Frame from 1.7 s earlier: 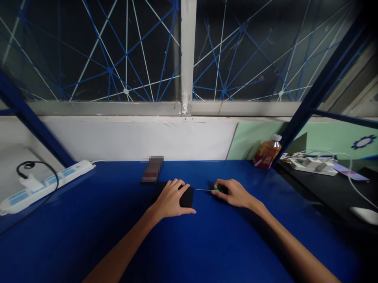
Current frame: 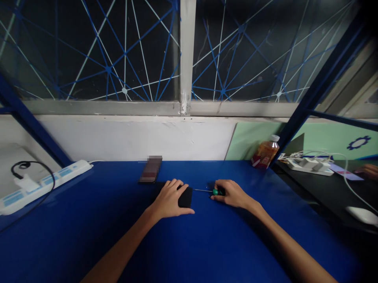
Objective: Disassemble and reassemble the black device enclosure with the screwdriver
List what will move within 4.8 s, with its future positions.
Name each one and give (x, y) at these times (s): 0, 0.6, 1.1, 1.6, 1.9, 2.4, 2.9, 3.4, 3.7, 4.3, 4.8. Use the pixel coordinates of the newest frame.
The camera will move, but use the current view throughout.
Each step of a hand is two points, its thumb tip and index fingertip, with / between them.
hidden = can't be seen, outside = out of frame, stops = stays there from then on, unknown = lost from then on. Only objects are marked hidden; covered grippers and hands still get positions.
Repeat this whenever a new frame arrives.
green and black screwdriver: (216, 192) (215, 193) (216, 192) (222, 187) (222, 188) (216, 198) stops
left hand: (194, 214)/(191, 186) (194, 214)/(192, 186) (200, 219)/(201, 191) (198, 213)/(202, 189) (191, 211)/(194, 188) (192, 206)/(193, 185) (192, 202)/(193, 182) stops
right hand: (213, 197)/(217, 193) (212, 198)/(217, 192) (214, 196)/(219, 192) (219, 189)/(224, 188) (218, 190)/(223, 191) (215, 202)/(217, 204) (214, 201)/(218, 203) (213, 200)/(218, 203) (213, 200)/(217, 203) (213, 200)/(219, 203) (211, 206)/(217, 199)

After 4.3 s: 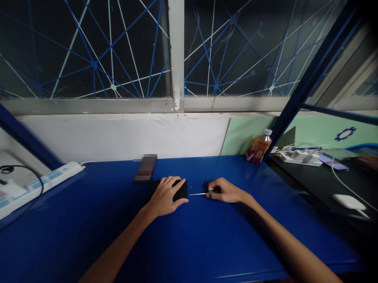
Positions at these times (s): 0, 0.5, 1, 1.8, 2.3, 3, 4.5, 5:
left hand: (187, 199)/(188, 180) (187, 197)/(187, 179) (187, 198)/(187, 180) (186, 196)/(186, 178) (186, 196)/(186, 178) (186, 197)/(186, 179) (186, 199)/(189, 182) (187, 198)/(191, 193)

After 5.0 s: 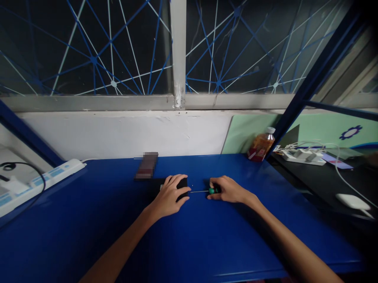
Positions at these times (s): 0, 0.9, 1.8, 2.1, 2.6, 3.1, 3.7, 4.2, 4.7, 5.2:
green and black screwdriver: (212, 191) (217, 182) (221, 176) (220, 174) (214, 172) (212, 174) stops
black enclosure base with green circuit board: (177, 188) (177, 190) (189, 183) (187, 183) (183, 181) (181, 181) (182, 182) (182, 185) (182, 188) (182, 193)
left hand: (188, 196)/(192, 191) (184, 200)/(188, 181) (196, 192)/(200, 178) (188, 191)/(191, 177) (183, 189)/(185, 178) (186, 194)/(183, 177) (192, 196)/(184, 176) (191, 199)/(183, 178) (193, 200)/(184, 178) (192, 205)/(184, 184)
right hand: (209, 198)/(214, 191) (215, 188)/(220, 184) (218, 181)/(223, 179) (218, 177)/(223, 177) (218, 177)/(217, 173) (215, 179)/(215, 174) stops

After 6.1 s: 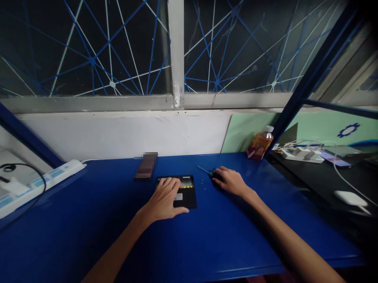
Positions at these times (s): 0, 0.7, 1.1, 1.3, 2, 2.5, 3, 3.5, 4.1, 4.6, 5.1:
green and black screwdriver: (211, 174) (212, 174) (211, 173) (211, 174) (217, 164) (209, 165) (206, 169) (202, 170) (199, 169) (201, 170) (203, 170)
black enclosure base with green circuit board: (181, 198) (182, 195) (179, 191) (179, 195) (184, 210) (188, 200) stops
left hand: (190, 211)/(184, 191) (190, 206)/(186, 188) (174, 173)/(184, 179) (176, 177)/(180, 181) (191, 192)/(195, 194) (192, 185)/(194, 188) (200, 186)/(204, 188) (200, 186)/(204, 188) (198, 186)/(201, 191) stops
right hand: (215, 178)/(215, 175) (214, 178)/(214, 175) (215, 178)/(215, 175) (215, 178)/(214, 175) (214, 166)/(217, 164) (203, 163)/(210, 166) (199, 167)/(207, 171) (198, 174)/(201, 174) (199, 174)/(195, 171) (197, 179)/(199, 174) (198, 179)/(196, 172)

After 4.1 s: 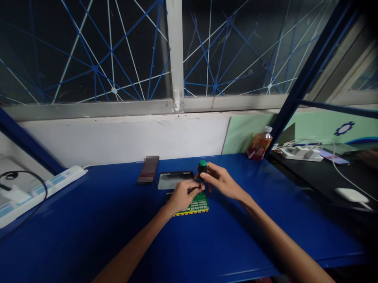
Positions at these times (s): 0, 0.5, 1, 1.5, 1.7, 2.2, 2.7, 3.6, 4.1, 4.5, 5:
left hand: (201, 188)/(204, 193) (203, 189)/(205, 191) (202, 189)/(204, 192) (201, 189)/(204, 192) (201, 189)/(206, 192) (201, 189)/(206, 192) (201, 188)/(206, 192) (202, 189)/(206, 190) (182, 179)/(184, 178) (187, 183)/(188, 173) (191, 180)/(191, 174)
right hand: (203, 175)/(198, 173) (200, 181)/(202, 176) (201, 180)/(199, 174) (200, 182)/(200, 179) (201, 180)/(201, 177) (199, 181)/(198, 176) (200, 181)/(198, 175) (200, 181)/(199, 179) stops

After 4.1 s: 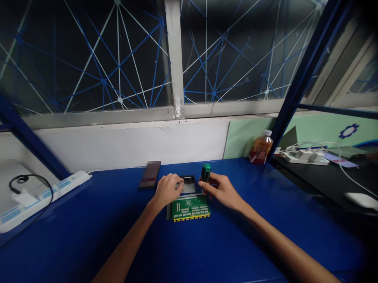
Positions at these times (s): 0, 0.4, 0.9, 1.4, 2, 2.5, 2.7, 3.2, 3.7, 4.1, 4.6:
green and black screwdriver: (206, 175) (206, 174) (206, 175) (206, 174) (206, 173) (200, 174) (200, 174) (198, 172) (199, 173) stops
black enclosure shell: (182, 185) (179, 180) (180, 177) stops
left hand: (182, 183)/(185, 183) (187, 188)/(189, 178) (192, 184)/(192, 178) (200, 227)/(204, 196) (199, 199)/(202, 191) (199, 189)/(200, 192) stops
right hand: (201, 184)/(200, 184) (201, 183)/(202, 185) (202, 184)/(201, 184) (203, 182)/(200, 176) (204, 183)/(202, 176) (202, 183)/(197, 174) (200, 183)/(196, 176) (197, 182)/(196, 179) (197, 183)/(197, 182) (198, 184)/(196, 181) (198, 183)/(196, 179)

